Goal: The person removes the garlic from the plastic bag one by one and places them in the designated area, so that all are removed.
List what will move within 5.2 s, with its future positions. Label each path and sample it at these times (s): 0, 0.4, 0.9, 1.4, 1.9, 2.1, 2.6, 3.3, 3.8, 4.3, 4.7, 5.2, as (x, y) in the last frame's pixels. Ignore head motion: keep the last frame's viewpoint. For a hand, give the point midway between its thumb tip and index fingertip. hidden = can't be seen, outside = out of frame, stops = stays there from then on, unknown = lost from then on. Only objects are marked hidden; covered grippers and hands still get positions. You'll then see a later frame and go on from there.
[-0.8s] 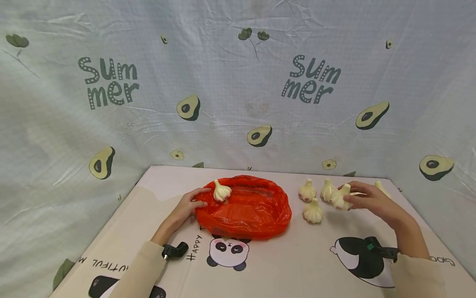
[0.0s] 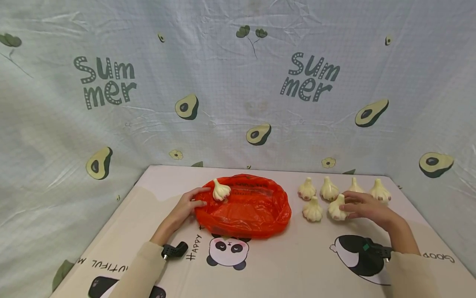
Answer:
right hand: (336, 204) (334, 205) (332, 206) (331, 206) (332, 205) (333, 203) (334, 194) (330, 185) (320, 185) (314, 185) (305, 185) (285, 186)

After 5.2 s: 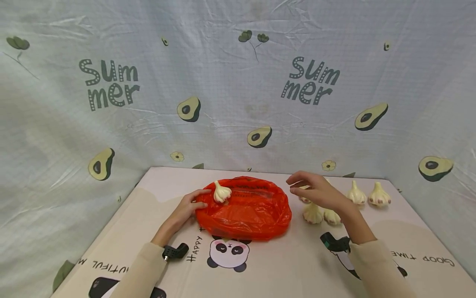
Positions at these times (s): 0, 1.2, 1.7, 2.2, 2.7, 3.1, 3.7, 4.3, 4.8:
right hand: (286, 188) (260, 186) (249, 184) (235, 187) (227, 188) (221, 190) (217, 194) (216, 197) (218, 193)

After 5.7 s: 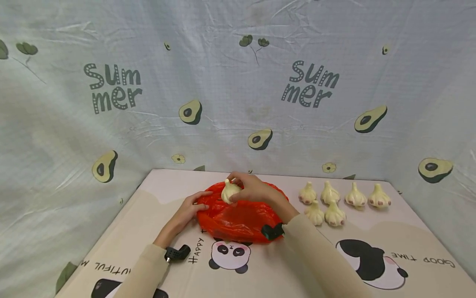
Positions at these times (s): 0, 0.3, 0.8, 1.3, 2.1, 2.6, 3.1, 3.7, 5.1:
white garlic bulb: (231, 193) (234, 192) (242, 194) (252, 195) (267, 201) (277, 200) (284, 197) (294, 193) (317, 186)
right hand: (224, 192) (227, 191) (236, 194) (246, 194) (262, 200) (271, 200) (278, 195) (289, 192) (312, 185)

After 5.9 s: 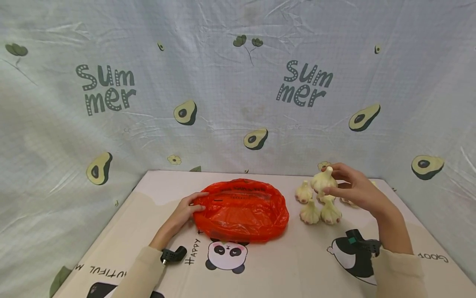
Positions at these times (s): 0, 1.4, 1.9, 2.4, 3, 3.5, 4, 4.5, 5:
white garlic bulb: (324, 182) (354, 187) (360, 197) (359, 208) (357, 211) stops
right hand: (320, 181) (350, 185) (356, 194) (356, 206) (355, 207) (356, 208) (356, 208) (363, 204) (365, 200)

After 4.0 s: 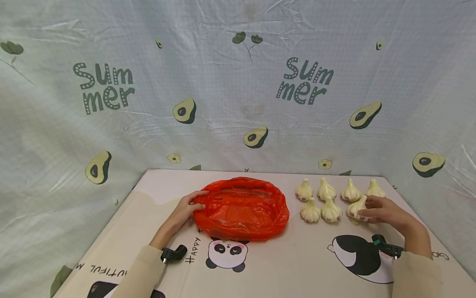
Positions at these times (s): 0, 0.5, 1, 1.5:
right hand: (357, 207) (363, 203) (366, 198) (366, 191)

